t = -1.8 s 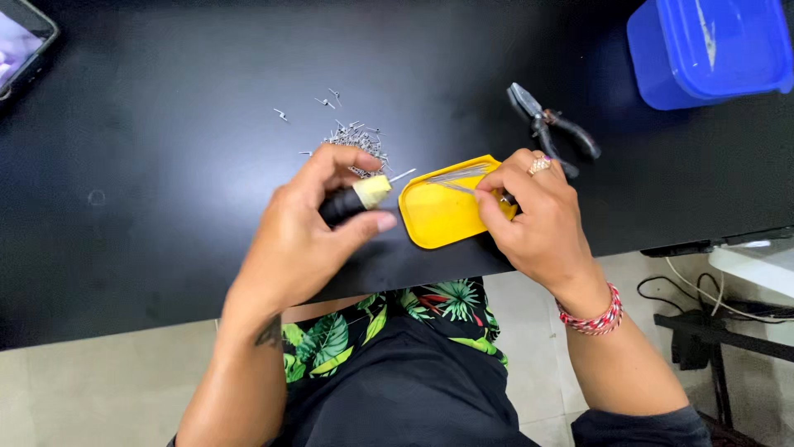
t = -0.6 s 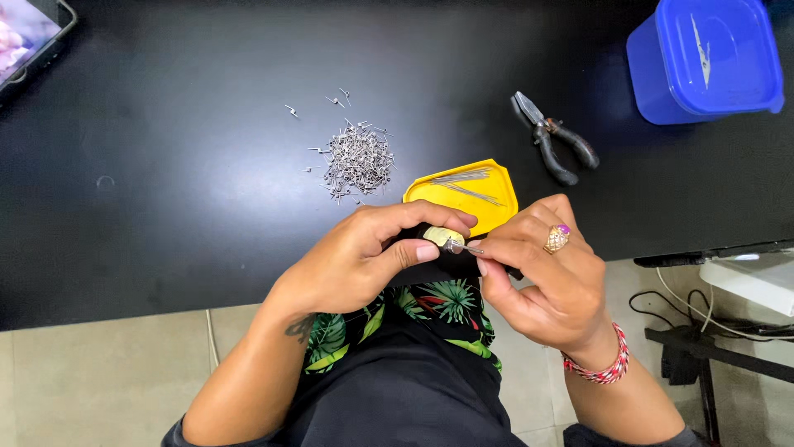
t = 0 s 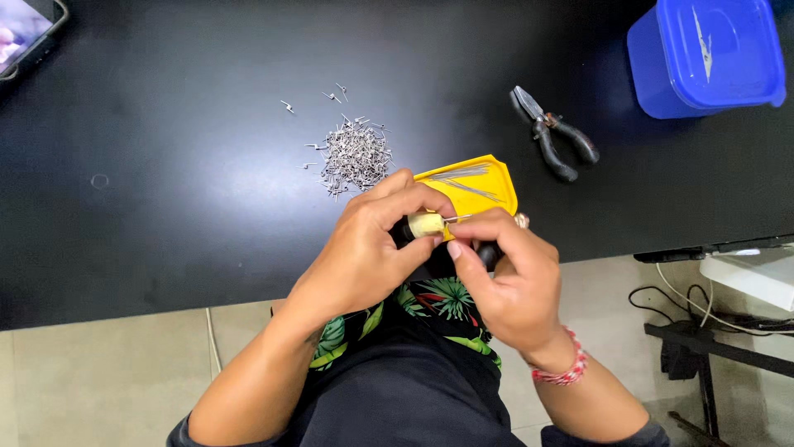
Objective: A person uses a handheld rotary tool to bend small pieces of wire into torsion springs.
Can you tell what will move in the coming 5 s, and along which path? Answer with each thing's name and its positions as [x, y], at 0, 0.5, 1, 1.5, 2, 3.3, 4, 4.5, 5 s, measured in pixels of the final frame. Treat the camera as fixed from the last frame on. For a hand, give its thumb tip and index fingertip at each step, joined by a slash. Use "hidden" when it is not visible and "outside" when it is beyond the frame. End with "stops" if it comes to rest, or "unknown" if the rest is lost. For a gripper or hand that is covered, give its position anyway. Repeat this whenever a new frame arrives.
black-handled mandrel tool with yellow tape: [417, 226] [427, 225] [439, 229] [447, 229] [445, 222] [395, 211] [426, 233] [415, 220] [428, 229]
black cylindrical winding tool: [489, 253] [479, 216] [472, 223] [481, 224] [475, 217] [515, 216] [507, 261] [490, 216] [474, 227]
short thin wire piece: [449, 228] [453, 233] [456, 237] [459, 241] hidden hidden hidden hidden hidden
short thin wire piece: hidden hidden hidden hidden hidden [463, 189] [461, 237] [457, 245] [453, 252]
left hand: [436, 236]/[451, 222] [435, 234]/[445, 217] [437, 240]/[444, 215] [433, 223]/[464, 207] [432, 218]/[465, 208] [415, 225]/[409, 193] [448, 250]/[448, 228] [424, 229]/[437, 211] [434, 241]/[441, 228]
right hand: [464, 239]/[460, 233] [482, 225]/[475, 220] [482, 224]/[476, 212] [491, 203]/[500, 268] [496, 201]/[502, 261] [487, 201]/[491, 206] [466, 242]/[461, 247] [493, 231]/[494, 217] [474, 238]/[484, 213]

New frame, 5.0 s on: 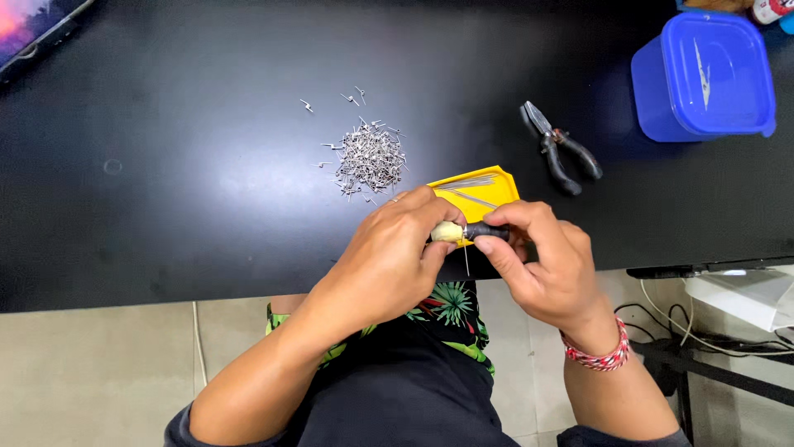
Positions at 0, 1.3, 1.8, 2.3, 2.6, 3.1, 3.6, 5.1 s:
black-handled mandrel tool with yellow tape: [443, 231] [455, 227] [459, 223] [421, 195] [333, 181] [439, 235] [451, 238] [444, 237]
black cylindrical winding tool: [488, 231] [489, 226] [493, 222] [579, 190] [508, 212] [524, 258] [521, 274] [486, 235]
short thin wire piece: hidden hidden hidden [486, 203] [471, 196] [482, 248] [485, 252] [462, 262]
left hand: [449, 242]/[456, 230] [445, 223]/[473, 214] [451, 218]/[474, 211] [447, 207]/[439, 188] [355, 189]/[316, 193] [441, 245]/[465, 218] [452, 246]/[483, 233] [449, 249]/[456, 236]
right hand: [487, 242]/[497, 218] [498, 225]/[486, 211] [485, 234]/[498, 209] [564, 196]/[588, 175] [488, 206]/[488, 200] [502, 235]/[504, 245] [494, 252]/[489, 258] [480, 251]/[487, 229]

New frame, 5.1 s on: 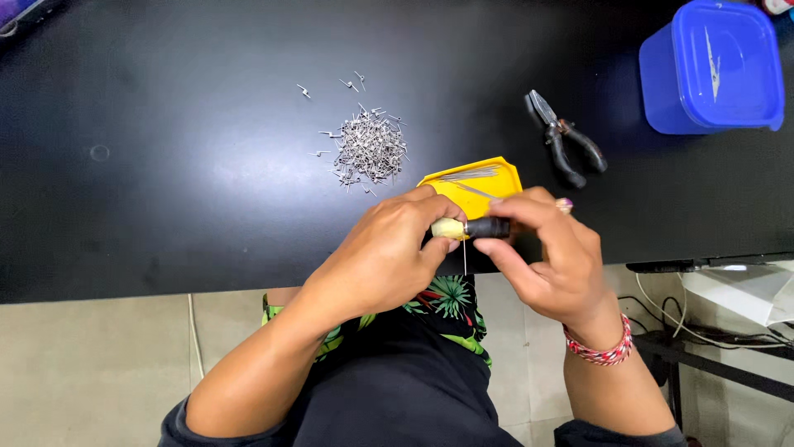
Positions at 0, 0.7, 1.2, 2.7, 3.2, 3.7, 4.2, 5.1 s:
black-handled mandrel tool with yellow tape: [445, 228] [456, 220] [452, 215] [403, 202] [451, 230] [429, 227] [426, 223] [434, 225]
black cylindrical winding tool: [489, 227] [491, 219] [493, 213] [527, 204] [518, 262] [507, 250] [500, 214] [479, 224]
short thin wire piece: hidden hidden hidden [477, 187] [483, 247] [464, 225] [462, 235] [458, 250]
left hand: [451, 240]/[458, 228] [437, 228]/[462, 214] [442, 224]/[460, 204] [420, 218]/[415, 184] [453, 239]/[481, 221] [456, 242]/[465, 211] [432, 234]/[448, 214] [444, 240]/[435, 220]
right hand: [483, 243]/[490, 221] [493, 223]/[503, 215] [488, 224]/[500, 200] [501, 191]/[504, 195] [483, 242]/[488, 246] [467, 239]/[462, 230] [503, 226]/[506, 211] [480, 240]/[482, 214]

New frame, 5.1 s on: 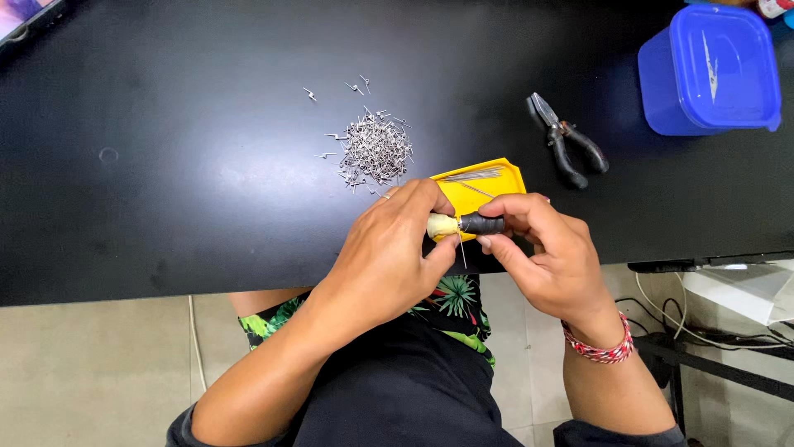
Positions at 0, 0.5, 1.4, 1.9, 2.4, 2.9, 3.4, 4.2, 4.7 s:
black-handled mandrel tool with yellow tape: [439, 225] [441, 223] [448, 219] [448, 214] [397, 168] [400, 193] [457, 236] [432, 221] [445, 228]
black cylindrical winding tool: [483, 223] [482, 221] [484, 217] [487, 213] [561, 192] [527, 211] [529, 267] [500, 233] [490, 224]
short thin wire piece: hidden hidden hidden hidden [492, 194] [480, 191] [491, 251] hidden hidden
left hand: [448, 240]/[440, 219] [448, 242]/[438, 218] [440, 215]/[462, 210] [437, 219]/[460, 204] [427, 187]/[420, 176] [427, 220]/[416, 170] [461, 244]/[490, 226] [445, 227]/[458, 218] [460, 240]/[462, 221]
right hand: [484, 240]/[486, 214] [485, 239]/[486, 211] [472, 237]/[491, 205] [475, 227]/[486, 203] [532, 186]/[540, 170] [502, 195]/[504, 199] [501, 245]/[504, 255] [476, 233]/[479, 226] [491, 230]/[486, 236]

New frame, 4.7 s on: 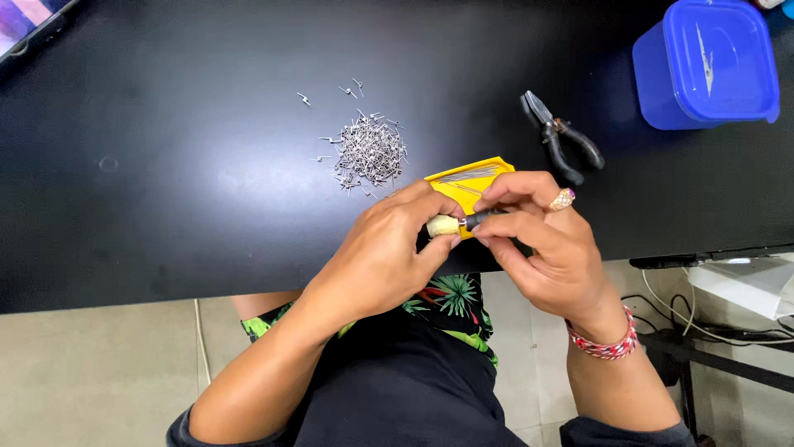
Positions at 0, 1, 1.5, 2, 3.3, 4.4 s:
black-handled mandrel tool with yellow tape: [438, 226] [449, 225] [451, 227] [432, 206] [450, 232] [437, 225]
black cylindrical winding tool: [483, 221] [480, 224] [482, 223] [529, 195] [532, 266] [491, 221]
left hand: [453, 238]/[455, 219] [444, 228]/[458, 203] [442, 223]/[473, 213] [457, 219]/[449, 191] [452, 240]/[481, 224] [440, 234]/[455, 219]
right hand: [484, 227]/[478, 233] [486, 218]/[493, 247] [500, 204]/[506, 268] [510, 214]/[515, 185] [492, 244]/[491, 253] [487, 226]/[485, 217]

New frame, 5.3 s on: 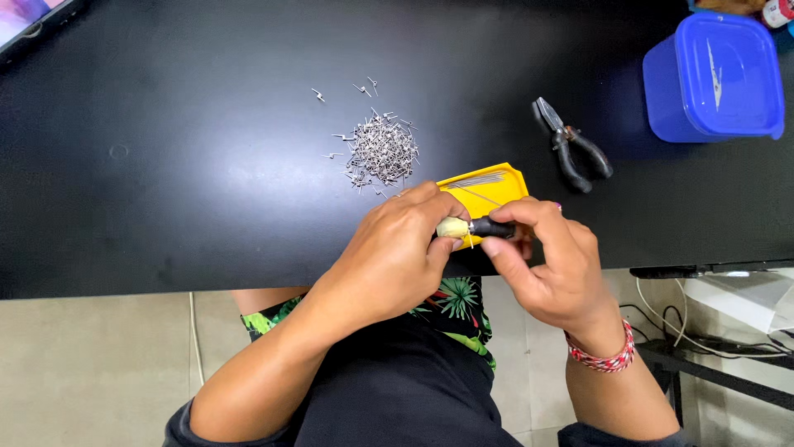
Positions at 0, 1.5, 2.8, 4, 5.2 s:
black-handled mandrel tool with yellow tape: [449, 227] [462, 215] [418, 198] [446, 226] [449, 222]
black cylindrical winding tool: [493, 227] [503, 214] hidden [525, 260] [502, 218]
short thin wire piece: hidden hidden [479, 191] [480, 229] hidden
left hand: [450, 239]/[458, 227] [446, 219]/[474, 202] [440, 216]/[437, 183] [473, 245]/[468, 215] [449, 229]/[466, 220]
right hand: [496, 238]/[501, 220] [492, 224]/[499, 204] [496, 190]/[499, 192] [483, 241]/[477, 235] [505, 223]/[497, 220]

